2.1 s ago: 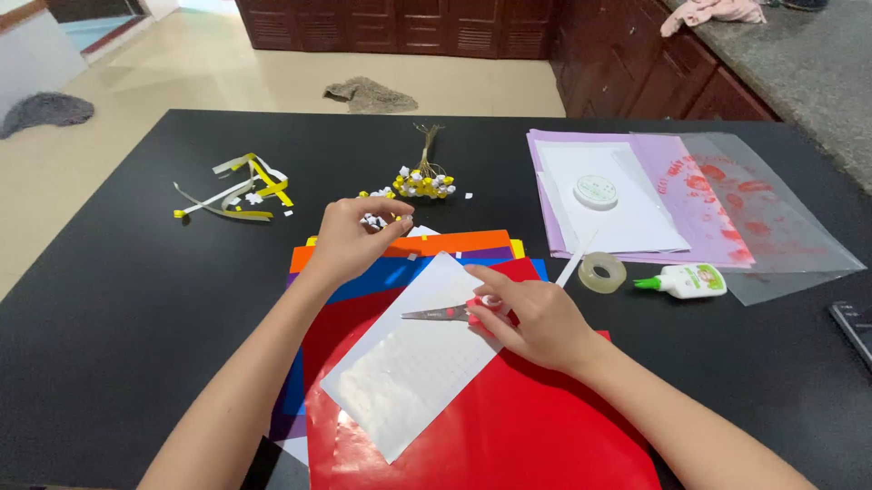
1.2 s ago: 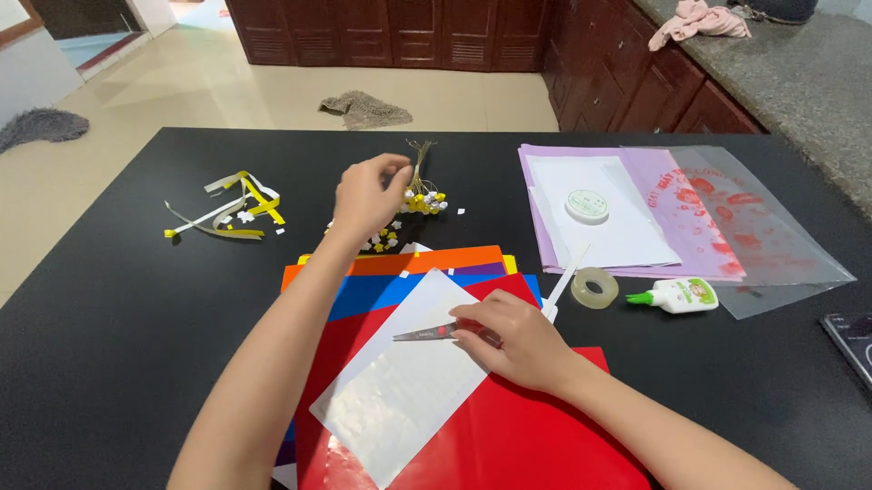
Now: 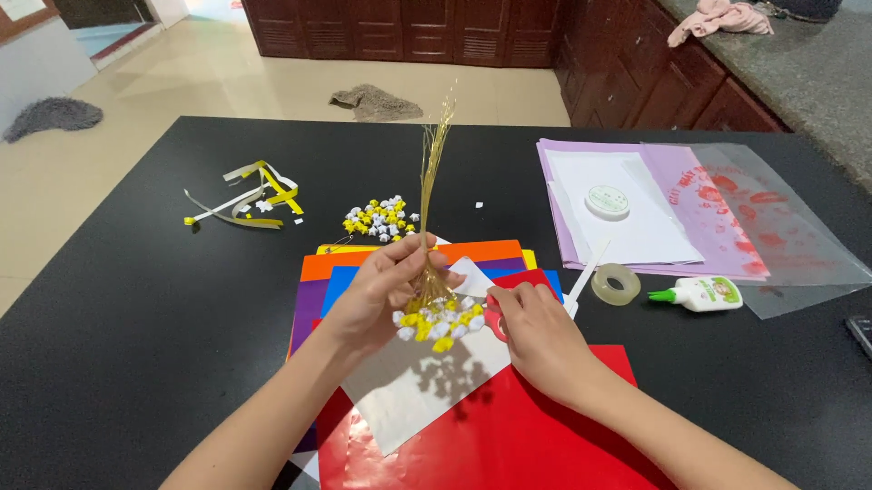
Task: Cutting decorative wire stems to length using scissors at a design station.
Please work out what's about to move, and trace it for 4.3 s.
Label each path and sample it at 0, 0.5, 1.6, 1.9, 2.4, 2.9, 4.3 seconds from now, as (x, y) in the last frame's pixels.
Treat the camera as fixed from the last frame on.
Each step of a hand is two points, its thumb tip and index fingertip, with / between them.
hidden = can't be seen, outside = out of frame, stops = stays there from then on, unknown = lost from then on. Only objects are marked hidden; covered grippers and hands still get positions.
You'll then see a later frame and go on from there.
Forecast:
red-handled scissors: (490, 313) (527, 287) (494, 337) (495, 338) (495, 338) (510, 337) (560, 272)
bouquet of paper stars on gold wire stems: (426, 245) (412, 239) (411, 242) (411, 243) (414, 247) (419, 251) (441, 255)
left hand: (428, 252)/(440, 242) (415, 251)/(428, 240) (433, 273)/(439, 261) (430, 273)/(439, 260) (434, 279)/(439, 261) (445, 288)/(451, 275) (458, 282)/(461, 276)
right hand: (512, 330)/(495, 298) (560, 322)/(506, 337) (512, 366)/(482, 382) (512, 363)/(484, 381) (499, 366)/(481, 379) (516, 364)/(506, 381) (558, 301)/(544, 308)

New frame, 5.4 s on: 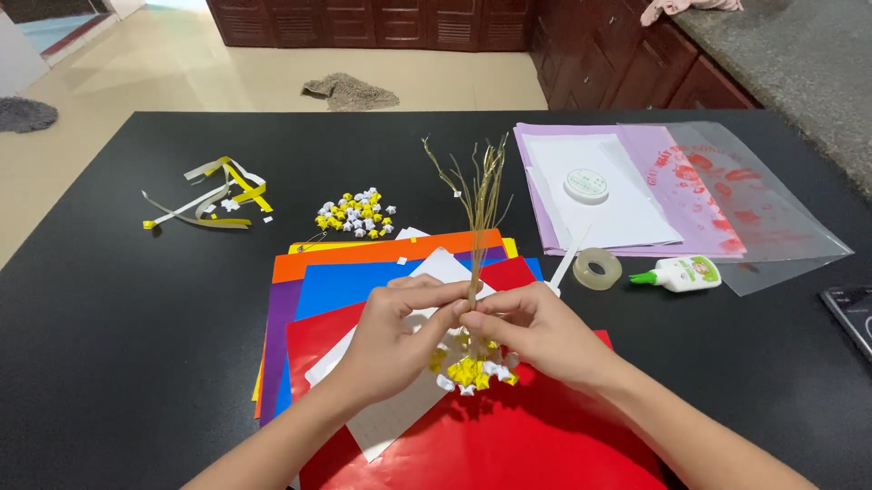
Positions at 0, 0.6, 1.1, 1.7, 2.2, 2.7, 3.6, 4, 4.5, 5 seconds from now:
bouquet of paper stars on gold wire stems: (474, 283) (470, 285) (475, 291) (467, 303) (470, 293) (474, 308) (470, 316) (461, 303) (467, 313) (472, 329)
left hand: (465, 307)/(485, 281) (458, 296)/(464, 294) (469, 312)/(477, 314) (462, 313)/(464, 316) (464, 313)/(473, 312) (463, 307)/(474, 310) (465, 319)/(467, 331) (448, 306)/(459, 312) (467, 329)/(468, 337) (467, 338)/(471, 342)
right hand: (460, 329)/(444, 331) (466, 319)/(453, 318) (471, 322)/(467, 319) (470, 325)/(453, 337) (468, 325)/(450, 321) (475, 330)/(463, 356) (483, 361)/(484, 384) (453, 334)/(435, 353) (466, 345)/(456, 362) (472, 359)/(461, 382)

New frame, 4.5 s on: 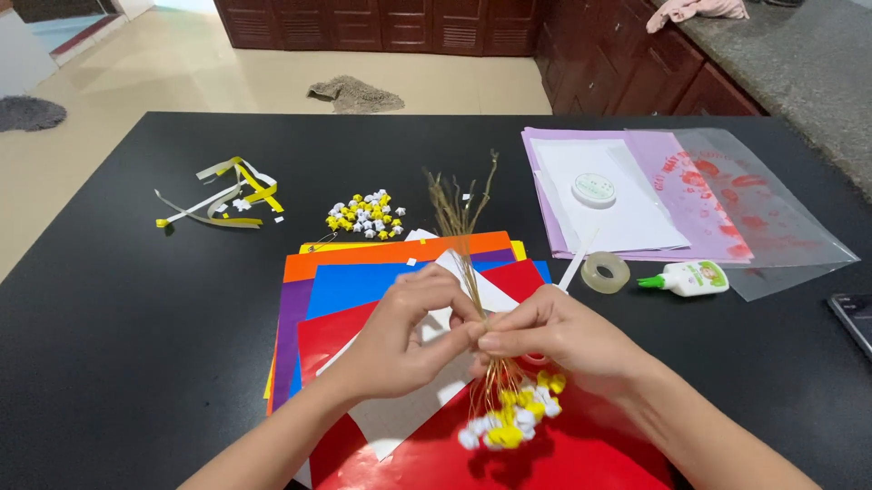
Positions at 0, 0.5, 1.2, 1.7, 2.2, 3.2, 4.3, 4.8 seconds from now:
bouquet of paper stars on gold wire stems: (481, 313) (487, 329) (481, 312) (509, 346) (489, 310) (485, 317) (481, 322) (472, 336)
left hand: (481, 329)/(482, 337) (482, 337)/(486, 342) (486, 319)/(481, 327) (507, 354)/(509, 364) (488, 316)/(481, 328) (478, 300)/(474, 316) (481, 324)/(473, 336) (467, 337)/(455, 338)
right hand: (480, 345)/(469, 362) (487, 358)/(475, 381) (483, 337)/(466, 345) (508, 386)/(515, 414) (477, 336)/(462, 342) (481, 347)/(485, 377) (481, 357)/(483, 382) (476, 371)/(486, 400)

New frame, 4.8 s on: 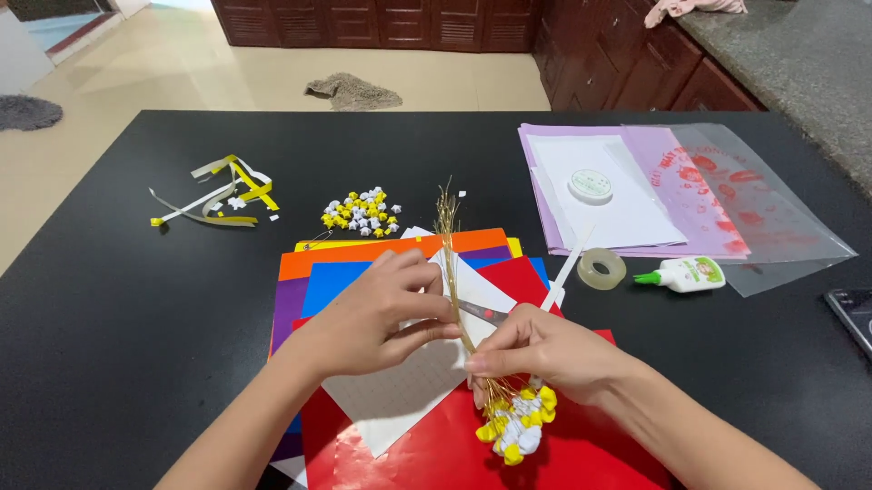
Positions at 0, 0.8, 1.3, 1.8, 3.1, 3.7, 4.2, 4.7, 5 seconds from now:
red-handled scissors: (499, 318) (499, 318) (499, 318) (499, 318) (499, 318) (506, 322) (492, 289) (493, 313) (490, 316)
bouquet of paper stars on gold wire stems: (463, 333) (470, 312) (467, 318) (464, 324) (483, 309) (438, 256) (415, 245) (419, 248) (425, 248)
left hand: (458, 335)/(447, 336) (462, 311)/(458, 311) (448, 298)/(444, 316) (454, 319)/(453, 323) (480, 319)/(481, 319) (433, 266)/(443, 240) (417, 259)/(427, 226) (429, 266)/(432, 234) (436, 274)/(438, 242)
right hand: (467, 369)/(478, 398) (465, 335)/(476, 368) (480, 352)/(496, 370) (475, 352)/(480, 377) (483, 321)/(478, 358) (537, 342)/(519, 314) (507, 316)/(494, 277) (511, 329)/(485, 360) (508, 331)/(492, 369)

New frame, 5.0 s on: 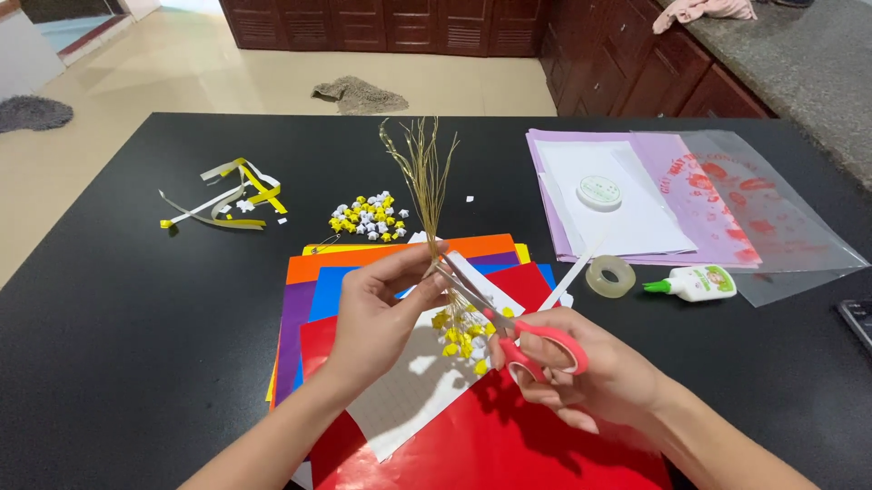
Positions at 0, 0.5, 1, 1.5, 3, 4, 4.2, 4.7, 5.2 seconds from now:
red-handled scissors: (504, 324) (489, 338) (484, 354) (483, 368) (510, 334) (494, 304) stops
bouquet of paper stars on gold wire stems: (435, 253) (428, 252) (427, 256) (444, 260) (441, 254) (468, 284) (493, 304) (498, 307) (492, 335)
left hand: (445, 279)/(448, 247) (441, 280)/(442, 251) (444, 288)/(445, 267) (475, 302)/(472, 282) (442, 282)/(443, 251) (474, 300)/(477, 286) (488, 326)/(505, 317) (489, 316)/(504, 310) (475, 331)/(489, 333)
right hand: (519, 338)/(502, 376) (484, 366)/(464, 387) (469, 387)/(464, 395) (467, 406)/(467, 405) (499, 354)/(508, 389) (509, 289)/(500, 286) (491, 307)/(480, 315) (498, 310)/(490, 324) (492, 330)/(480, 334)

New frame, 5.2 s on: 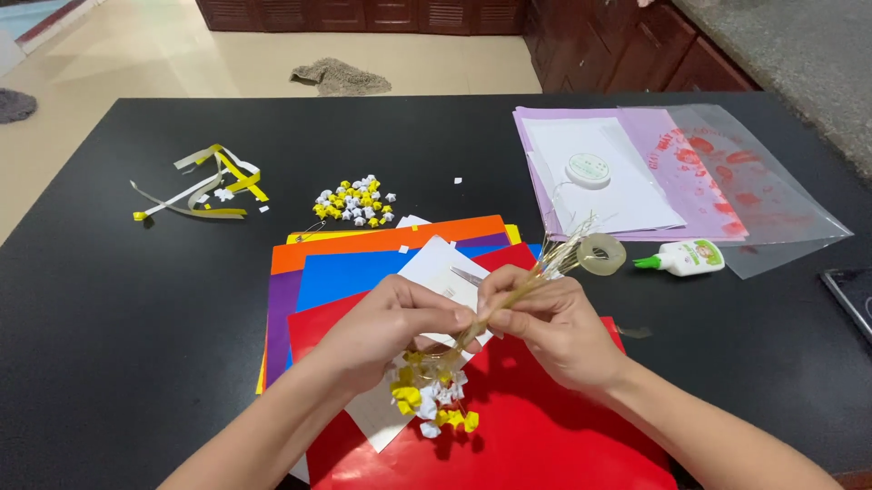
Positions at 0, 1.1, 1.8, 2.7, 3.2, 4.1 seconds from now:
bouquet of paper stars on gold wire stems: (485, 318) (499, 308) (478, 351) (539, 262) (553, 246) (537, 254)
left hand: (468, 315)/(482, 316) (475, 310)/(477, 329) (469, 312)/(468, 344) (356, 248)/(388, 257) (426, 270)/(441, 275) (400, 240)/(402, 223)
right hand: (485, 314)/(474, 318) (508, 288)/(507, 333) (486, 375)/(487, 392) (576, 246)/(549, 279) (586, 220)/(551, 247) (559, 242)/(526, 264)

